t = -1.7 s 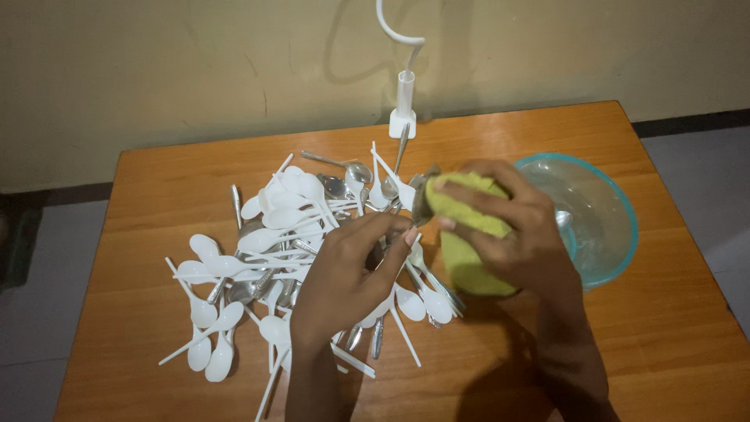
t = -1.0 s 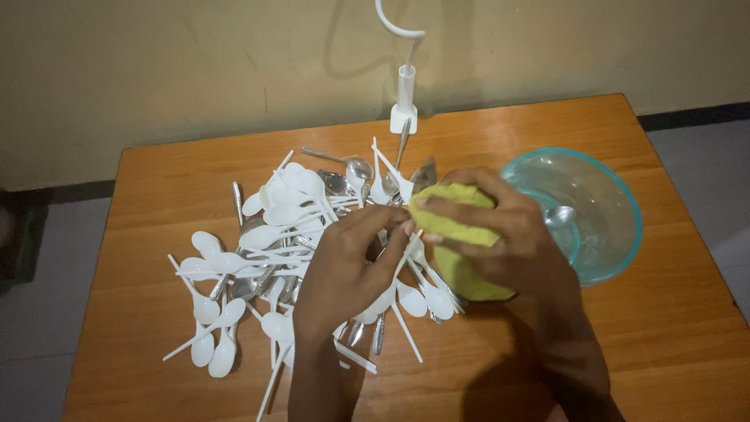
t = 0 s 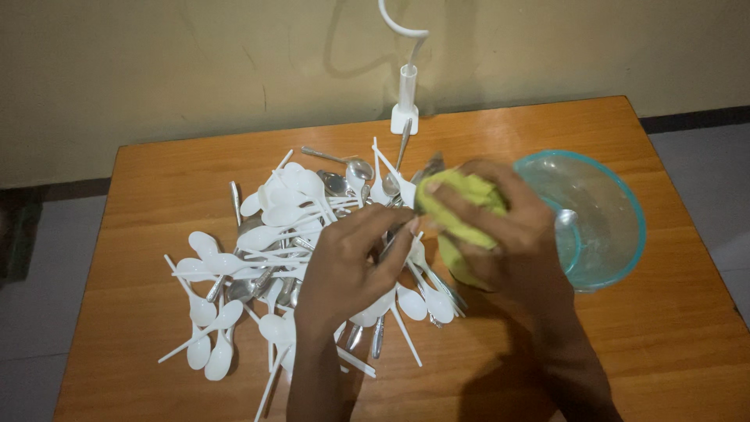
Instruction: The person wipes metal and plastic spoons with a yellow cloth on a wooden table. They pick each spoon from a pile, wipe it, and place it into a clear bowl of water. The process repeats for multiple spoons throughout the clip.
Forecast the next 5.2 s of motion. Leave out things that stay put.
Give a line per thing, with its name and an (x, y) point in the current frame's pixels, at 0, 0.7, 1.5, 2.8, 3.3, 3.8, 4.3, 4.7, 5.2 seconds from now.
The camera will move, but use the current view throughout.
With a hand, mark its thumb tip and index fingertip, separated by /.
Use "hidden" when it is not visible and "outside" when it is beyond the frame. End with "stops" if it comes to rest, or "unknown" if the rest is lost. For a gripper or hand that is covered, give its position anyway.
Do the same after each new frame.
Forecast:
yellow cloth: (464, 225) (453, 224) (455, 217) (459, 216) (469, 199) (488, 207) outside outside outside
metal spoon: (410, 213) (401, 198) (407, 202) (417, 193) (413, 207) (424, 208) (564, 216) (527, 214) (550, 225)
left hand: (413, 228)/(412, 217) (398, 217)/(404, 204) (406, 217)/(410, 201) (416, 213)/(412, 199) (420, 216)/(415, 208) (427, 218)/(423, 208) (566, 217)/(553, 214) (538, 212)/(532, 206) (559, 233)/(552, 218)
right hand: (438, 228)/(432, 187) (426, 235)/(419, 193) (426, 224)/(423, 184) (441, 214)/(432, 178) (456, 203)/(437, 165) (462, 196)/(468, 152) (747, 194)/outside outside outside

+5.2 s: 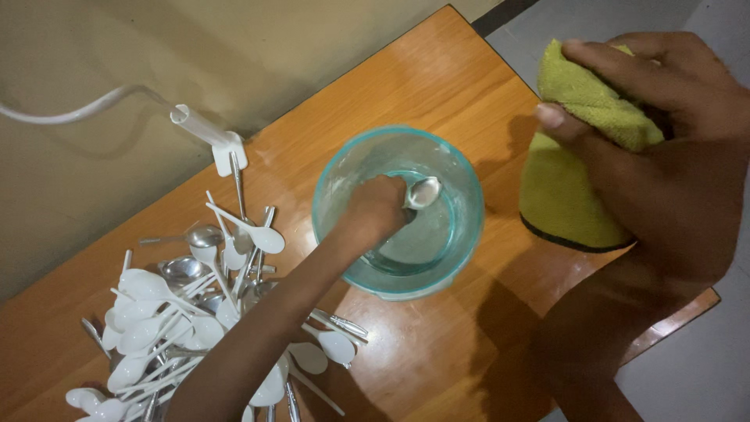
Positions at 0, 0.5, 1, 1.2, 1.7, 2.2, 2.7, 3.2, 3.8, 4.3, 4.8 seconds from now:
yellow cloth: (586, 147) (534, 177) (300, 343) (179, 401) outside outside outside (211, 338) (191, 339) (168, 359) (165, 351)
white plastic spoon: outside outside outside outside outside outside outside (158, 301) (141, 346) (151, 368) (148, 358)
left hand: (411, 214)/(399, 201) (413, 220)/(401, 198) (64, 414)/(31, 391) outside outside outside outside (122, 317)/(130, 278) (113, 373)/(106, 340) (120, 387)/(137, 366) (129, 369)/(125, 335)
right hand: (555, 126)/(580, 66) (497, 153)/(510, 96) (287, 324)/(244, 304) (168, 406)/(116, 385) outside outside outside/(60, 419) (173, 335)/(161, 294) (168, 329)/(131, 307) (156, 366)/(108, 340) (151, 356)/(110, 328)

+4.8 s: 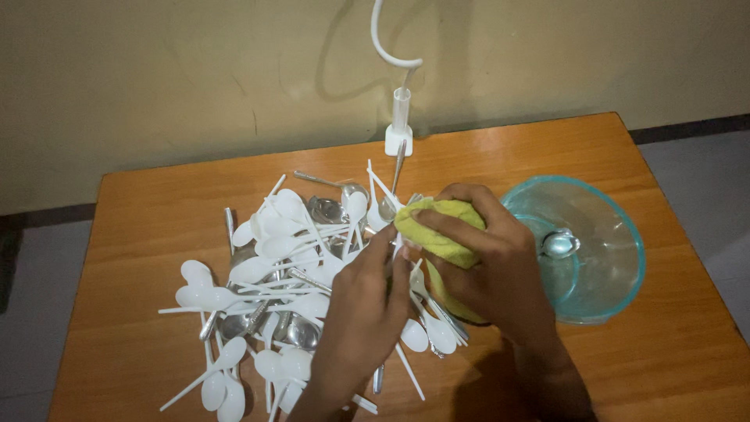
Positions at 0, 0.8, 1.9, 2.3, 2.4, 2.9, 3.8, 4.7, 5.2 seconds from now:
yellow cloth: (445, 249) (468, 259) (502, 224) (478, 246) (467, 251) (459, 255) (463, 255) (669, 274) outside
white plastic spoon: (396, 249) (416, 224) (386, 218) (373, 207) (383, 203) (406, 218) (410, 237) (490, 252) (551, 221)
left hand: (409, 247)/(404, 221) (418, 250)/(410, 212) (381, 219)/(398, 233) (382, 218)/(377, 201) (390, 223)/(386, 205) (410, 236)/(407, 212) (405, 254)/(401, 246) (502, 267)/(502, 249) (544, 231)/(554, 222)
right hand: (417, 247)/(420, 209) (434, 252)/(430, 216) (492, 191)/(506, 158) (456, 227)/(461, 190) (436, 241)/(439, 205) (426, 242)/(434, 210) (449, 225)/(449, 198) (645, 238)/(651, 207) (740, 227)/outside

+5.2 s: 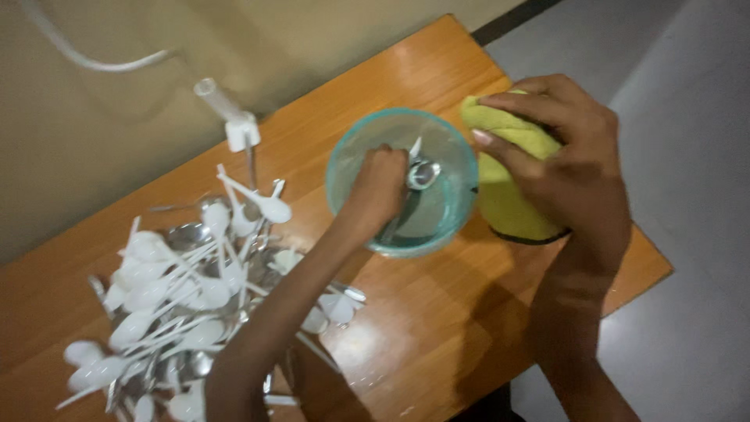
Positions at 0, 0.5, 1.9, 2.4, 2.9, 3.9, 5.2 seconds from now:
yellow cloth: (512, 170) (535, 158) (53, 411) (77, 376) (96, 358) (89, 366) (218, 263)
white plastic spoon: (408, 166) (420, 196) stops
metal spoon: (93, 376) (93, 376) (93, 376) (93, 376) (88, 362) outside outside
left hand: (395, 182)/(402, 169) (405, 189)/(408, 180) (90, 340)/(96, 336) (125, 325)/(121, 320) (134, 338)/(125, 328) (52, 351)/(49, 348) (151, 313)/(142, 296)
right hand: (477, 135)/(485, 95) (499, 118)/(514, 76) (37, 407)/outside (63, 370)/(20, 340) (84, 351)/(35, 326) (65, 360)/(20, 333) (202, 237)/(172, 206)

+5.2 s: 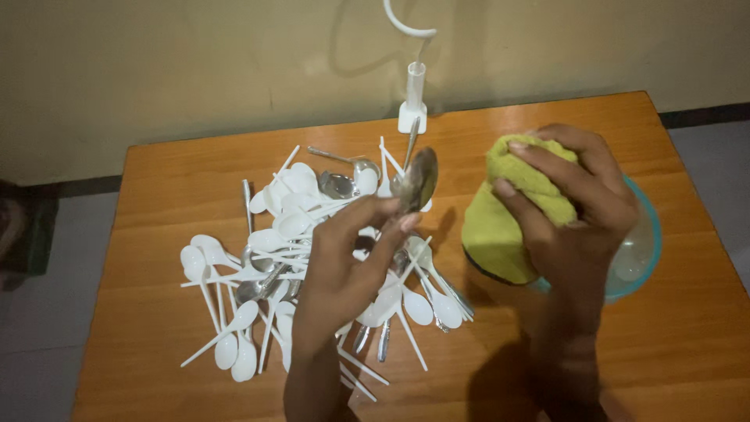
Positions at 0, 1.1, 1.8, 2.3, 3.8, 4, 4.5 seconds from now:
yellow cloth: (513, 209) (483, 209) (500, 202) (493, 188) (462, 231) (445, 254) (468, 226)
metal spoon: (401, 217) (425, 192) (415, 210) (421, 204) (404, 229) (393, 217) (400, 235)
left hand: (410, 225)/(405, 208) (429, 202)/(428, 171) (419, 201)/(411, 176) (429, 204)/(427, 180) (416, 247)/(406, 246) (399, 226)/(391, 222) (397, 251)/(392, 253)
right hand: (500, 181)/(517, 144) (454, 200)/(459, 164) (478, 178)/(489, 140) (470, 165)/(484, 130) (444, 220)/(442, 181) (418, 241)/(412, 206) (436, 208)/(445, 179)

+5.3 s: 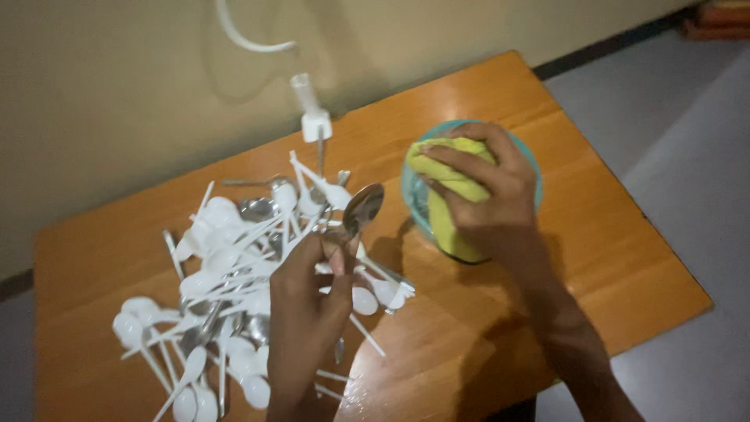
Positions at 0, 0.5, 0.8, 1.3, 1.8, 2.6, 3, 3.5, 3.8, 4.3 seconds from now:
yellow cloth: (452, 197) (572, 179) (525, 189) (529, 192) (526, 182) (176, 322) (157, 349) (195, 319) (166, 313) (246, 276)
metal spoon: (349, 240) (448, 186) (437, 195) (457, 210) (456, 203) stops
white plastic spoon: (143, 351) (143, 351) (143, 351) (143, 351) (143, 351) (143, 351) (152, 339) (122, 339) (81, 336) (221, 287)
left hand: (345, 262)/(339, 270) (450, 174)/(450, 169) (454, 186)/(447, 181) (474, 207)/(471, 186) (362, 161)/(353, 145) (133, 353)/(130, 363) (165, 337)/(156, 343) (140, 339)/(141, 340) (102, 338)/(106, 340) (240, 312)/(235, 319)
right hand: (427, 181)/(430, 150) (537, 165)/(543, 131) (498, 169)/(499, 150) (500, 171)/(499, 152) (494, 168)/(485, 146) (145, 330)/(128, 317) (119, 365)/(101, 356) (167, 325)/(159, 316) (141, 320)/(116, 308) (229, 265)/(202, 253)

